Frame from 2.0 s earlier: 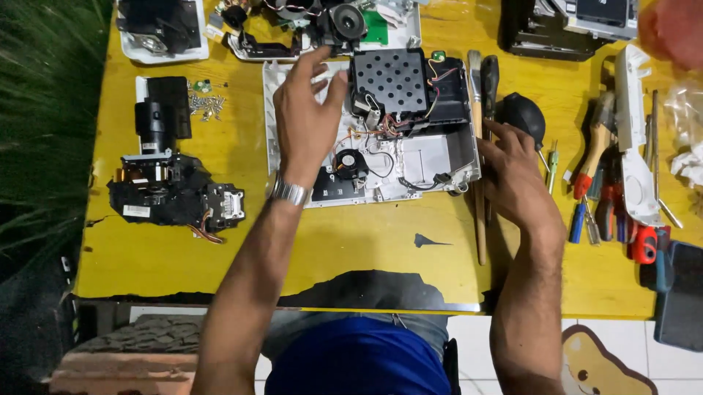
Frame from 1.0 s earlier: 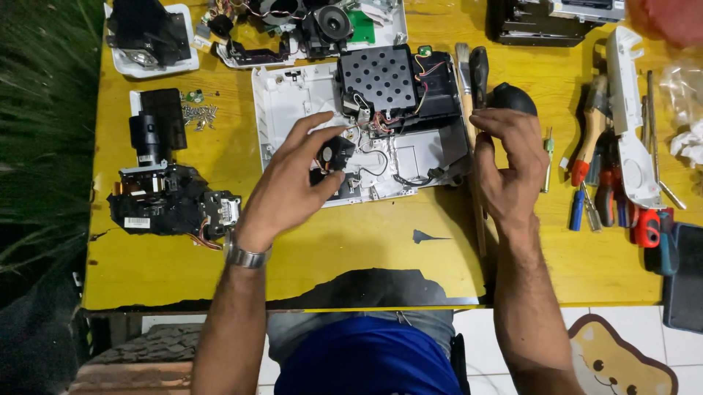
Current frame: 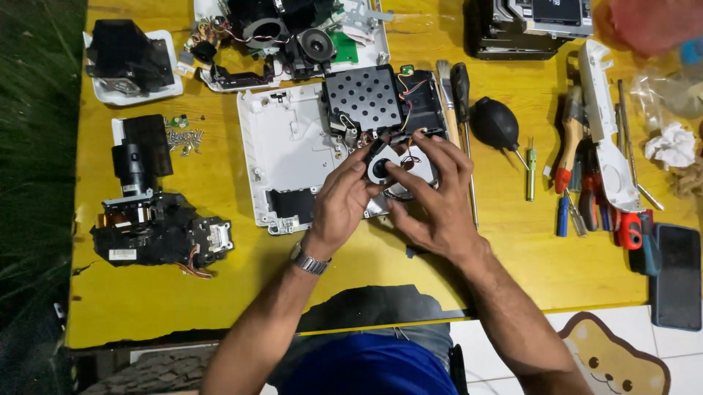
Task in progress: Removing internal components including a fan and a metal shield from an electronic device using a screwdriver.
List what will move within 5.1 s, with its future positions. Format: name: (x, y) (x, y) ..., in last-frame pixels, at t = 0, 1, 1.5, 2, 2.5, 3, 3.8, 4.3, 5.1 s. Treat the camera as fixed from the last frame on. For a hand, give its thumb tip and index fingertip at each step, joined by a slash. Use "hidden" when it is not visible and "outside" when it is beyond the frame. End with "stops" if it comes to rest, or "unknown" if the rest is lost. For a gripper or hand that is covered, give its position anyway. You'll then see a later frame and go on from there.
small black and silver blower fan: (383, 166) (385, 166) (394, 175) (377, 164) (383, 169) (376, 166) (378, 167) stops
left hand: (357, 168)/(380, 141) (368, 182)/(375, 139) (386, 193)/(387, 151) (367, 185)/(368, 136) (367, 189)/(372, 141) (362, 184)/(366, 137) (360, 184)/(365, 137) (360, 186)/(367, 140) (363, 188)/(370, 145)
right hand: (387, 201)/(385, 166) (394, 197)/(390, 174) (400, 199)/(396, 176) (405, 202)/(407, 184) (385, 205)/(378, 174) (395, 204)/(399, 186) (394, 205)/(401, 182) (394, 204)/(399, 189) (396, 207)/(391, 186)

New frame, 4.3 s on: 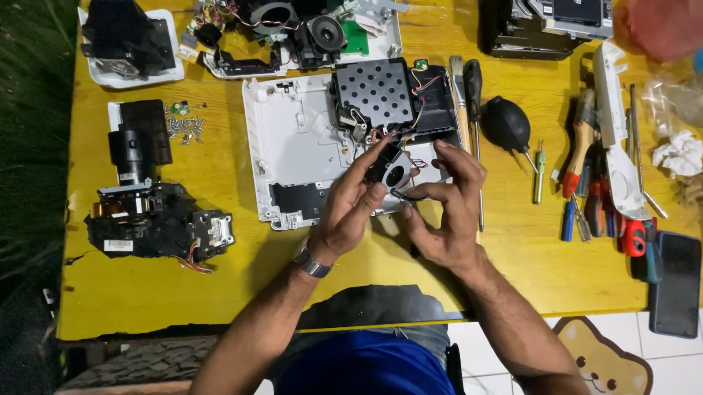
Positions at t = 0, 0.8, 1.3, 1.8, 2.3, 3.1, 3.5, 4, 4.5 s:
left hand: (372, 186)/(381, 138) (376, 189)/(383, 143) (378, 188)/(386, 143) (378, 188)/(387, 146) (377, 189)/(386, 150) (380, 189)/(390, 149) (376, 192)/(387, 154) (374, 192)/(385, 155) (381, 191)/(391, 150)
right hand: (406, 206)/(412, 190) (408, 209)/(404, 187) (403, 198)/(395, 173) (405, 200)/(400, 174) (410, 202)/(410, 183) (406, 199)/(397, 175) (405, 202)/(398, 180) (404, 204)/(399, 178) (407, 209)/(407, 187)

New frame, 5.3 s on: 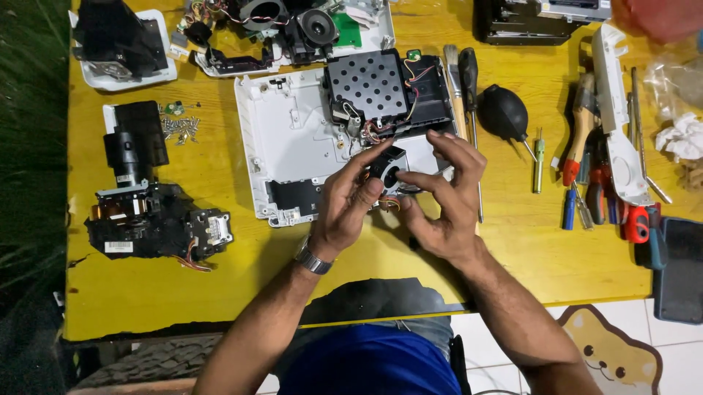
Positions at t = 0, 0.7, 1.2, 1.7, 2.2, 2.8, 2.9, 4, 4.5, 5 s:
black rubber air blower: (502, 112) (502, 112) (502, 112) (594, 98) (467, 106) (467, 141) (468, 142) (450, 146) (461, 133) (459, 139)
left hand: (377, 184)/(387, 143) (380, 187)/(386, 140) (393, 179)/(377, 135) (393, 182)/(379, 139) (397, 185)/(382, 147) (398, 184)/(379, 148) (399, 186)/(381, 148) (404, 193)/(391, 154) (394, 185)/(393, 151) (395, 187)/(394, 152)
right hand: (403, 199)/(398, 177) (411, 205)/(404, 187) (501, 126)/(545, 88) (584, 117)/(644, 76) (500, 119)/(498, 51) (523, 99)/(510, 102) (521, 98)/(509, 104) (498, 94)/(490, 116) (501, 74)/(484, 91) (496, 76)/(491, 102)

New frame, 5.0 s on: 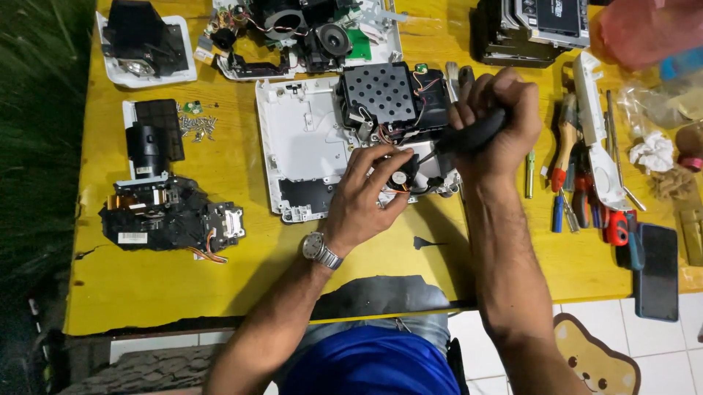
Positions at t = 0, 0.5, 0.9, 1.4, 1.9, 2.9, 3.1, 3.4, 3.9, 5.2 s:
small black and silver blower fan: (401, 176) (398, 176) (398, 175) (395, 174) (395, 154) (377, 148) (350, 137) (354, 138) (371, 149) (403, 160)
black rubber air blower: (475, 134) (469, 152) (476, 153) (469, 164) (502, 135) (486, 130) (517, 105) (503, 120) (493, 129) (493, 129)
left hand: (404, 186)/(407, 152) (402, 187)/(399, 152) (402, 187)/(397, 153) (399, 187)/(396, 151) (398, 180)/(393, 137) (363, 159)/(381, 132) (336, 149)/(354, 117) (337, 147)/(361, 117) (362, 165)/(371, 124) (403, 166)/(392, 139)
right hand: (502, 85)/(497, 107) (505, 111)/(498, 128) (515, 113)/(502, 127) (501, 128)/(494, 143) (549, 101)/(533, 114) (526, 87)/(513, 99) (523, 98)/(545, 62) (488, 110)/(511, 98) (532, 95)/(527, 96) (408, 165)/(417, 141)

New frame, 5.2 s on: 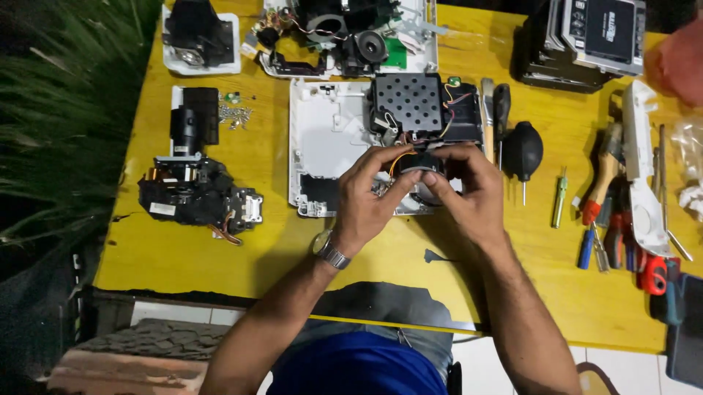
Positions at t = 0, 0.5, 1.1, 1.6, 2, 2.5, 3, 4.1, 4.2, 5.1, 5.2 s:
small black and silver blower fan: (417, 167) (427, 164) (417, 167) (415, 172) (300, 84) (188, 65) (197, 83) stops
left hand: (416, 172)/(408, 145) (410, 189)/(395, 144) (403, 188)/(400, 148) (408, 191)/(403, 165) (288, 89)/(283, 79) (176, 59)/(171, 61) (190, 75)/(180, 80) outside (501, 394)/(520, 388) (318, 137)/(290, 113) (318, 134)/(289, 110)
right hand: (423, 173)/(435, 151) (444, 170)/(445, 155) (431, 181)/(427, 170) (434, 182)/(429, 166) (429, 179)/(419, 158) (423, 186)/(415, 170) (421, 190)/(411, 175) (479, 143)/(488, 145) (478, 146)/(488, 139) (476, 160)/(479, 136) (482, 158)/(484, 137)

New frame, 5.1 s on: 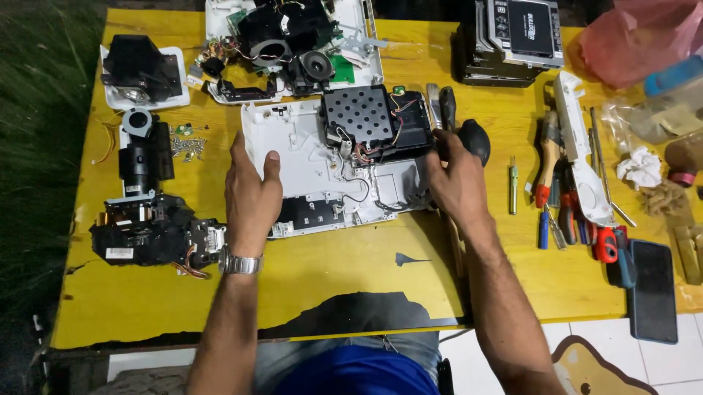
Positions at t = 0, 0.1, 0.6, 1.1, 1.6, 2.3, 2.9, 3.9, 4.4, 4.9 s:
yellow-handled screwdriver: hidden hidden hidden hidden hidden hidden hidden (495, 84) (417, 78) (386, 102)
long wooden-handled brush: (436, 115) (436, 115) (436, 115) (436, 115) (436, 115) (449, 160) (448, 153) (378, 203) (378, 203) hidden
black-handled screwdriver: (448, 112) (448, 112) (448, 112) (448, 112) (448, 112) (449, 115) (450, 116) (418, 105) hidden hidden
left hand: (271, 158)/(240, 138) (270, 155)/(238, 135) (261, 147)/(238, 129) (259, 139)/(238, 118) (280, 140)/(269, 110) (316, 156)/(310, 135) (318, 159)/(312, 140) (326, 177)/(337, 160) (338, 178)/(349, 149) (326, 176)/(341, 148)
right hand: (427, 161)/(428, 138) (432, 158)/(432, 138) (436, 152)/(434, 144) (428, 143)/(423, 148) (474, 142)/(476, 138) (449, 163)/(456, 151) (434, 174)/(442, 169) (434, 135)/(444, 109) (438, 64)/(409, 67) (424, 81)/(380, 109)

